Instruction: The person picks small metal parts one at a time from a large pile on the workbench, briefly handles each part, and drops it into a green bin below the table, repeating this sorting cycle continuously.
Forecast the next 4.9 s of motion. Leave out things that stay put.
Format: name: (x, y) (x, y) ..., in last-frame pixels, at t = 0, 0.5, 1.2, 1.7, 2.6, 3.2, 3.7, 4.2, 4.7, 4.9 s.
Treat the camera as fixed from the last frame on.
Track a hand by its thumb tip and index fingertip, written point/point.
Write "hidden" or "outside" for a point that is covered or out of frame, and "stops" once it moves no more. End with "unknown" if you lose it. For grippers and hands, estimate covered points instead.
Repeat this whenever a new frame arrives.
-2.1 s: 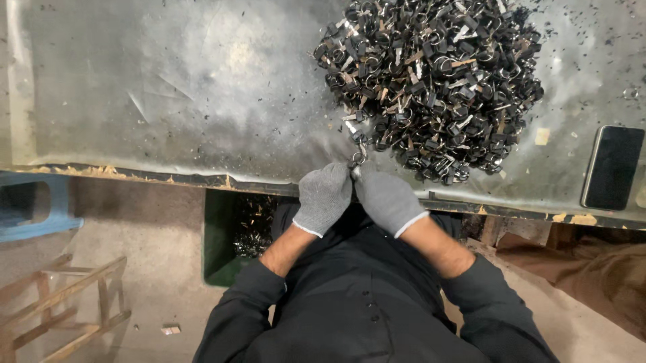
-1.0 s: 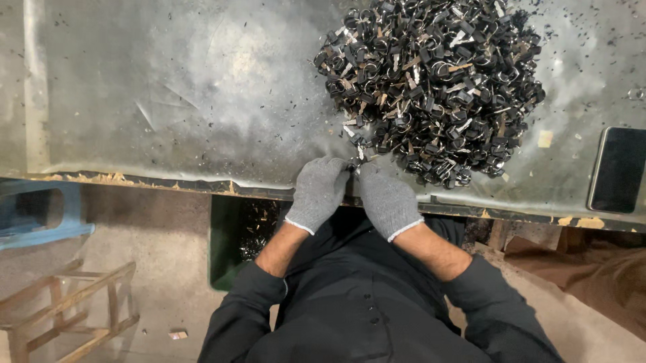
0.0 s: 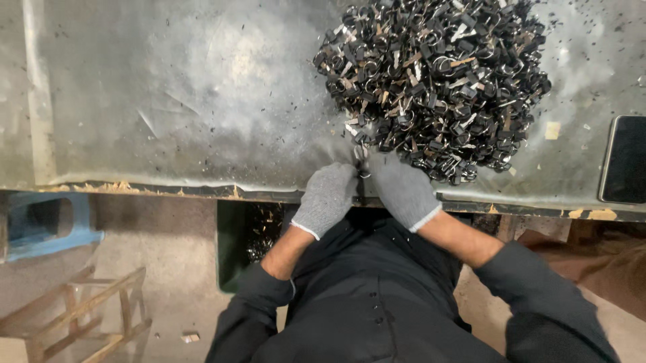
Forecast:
small metal trimming tool: (363, 175) (361, 171) (366, 169) (368, 164) (371, 156) (364, 178) (369, 181) stops
left hand: (349, 187)/(352, 176) (350, 175)/(349, 171) (350, 175)/(353, 166) (349, 177)/(352, 169) (345, 176)/(346, 161) (351, 183)/(349, 180) (350, 184)/(347, 177) (354, 185)/(350, 180) (353, 190)/(353, 177) (357, 187)/(355, 178)
right hand: (378, 174)/(381, 169) (377, 179)/(378, 164) (370, 178)/(373, 153) (372, 179)/(376, 174) (366, 169)/(369, 160) (376, 187)/(377, 176) (376, 192)/(381, 173) (367, 190)/(374, 183) (380, 187)/(382, 183) (376, 186)/(384, 178)

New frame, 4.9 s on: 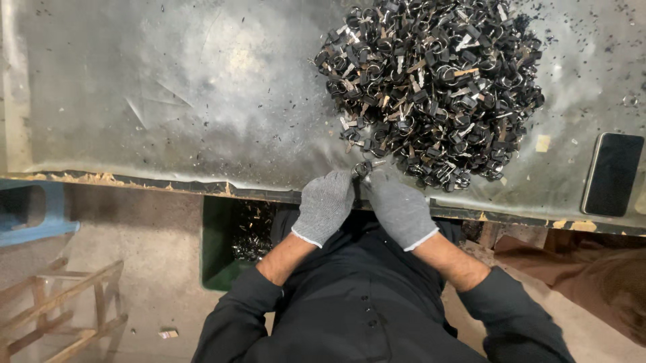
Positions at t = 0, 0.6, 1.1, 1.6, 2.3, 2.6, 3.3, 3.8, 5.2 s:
black-headed keys on a ring: (363, 169) (330, 177) hidden hidden hidden hidden hidden hidden hidden
black-headed keys on a ring: (350, 135) (350, 135) (360, 141) (355, 165) (356, 162) (355, 157) (351, 160) (356, 161) (347, 164)
small metal trimming tool: (366, 182) (364, 178) (352, 189) (359, 175) (361, 169) (361, 170) (353, 175) (361, 182) (356, 182)
left hand: (350, 189)/(349, 180) (319, 187)/(313, 187) (348, 151)/(356, 139) (343, 175)/(342, 167) (347, 169)/(345, 164) (341, 174)/(341, 159) (341, 179)/(351, 162) (346, 180)/(342, 178) (343, 183)/(343, 180)
right hand: (369, 188)/(377, 181) (361, 190)/(366, 173) (359, 199)/(364, 186) (356, 188)/(365, 178) (368, 173)/(371, 159) (361, 180)/(364, 161) (356, 178)/(361, 168) (372, 185)/(376, 178) (358, 187)/(365, 160)

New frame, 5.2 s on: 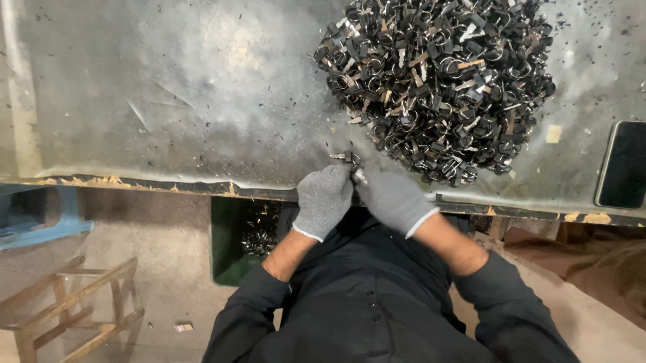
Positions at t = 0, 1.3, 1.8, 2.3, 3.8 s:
small metal trimming tool: (359, 177) (361, 163) (362, 165) (357, 165) (371, 185)
left hand: (346, 178)/(346, 175) (343, 166)/(345, 156) (344, 170)/(348, 163) (344, 169)/(354, 153) (362, 162)/(367, 151)
right hand: (362, 183)/(368, 155) (359, 171)/(369, 164) (365, 175)/(371, 172) (363, 175)/(365, 143) (372, 194)/(383, 176)

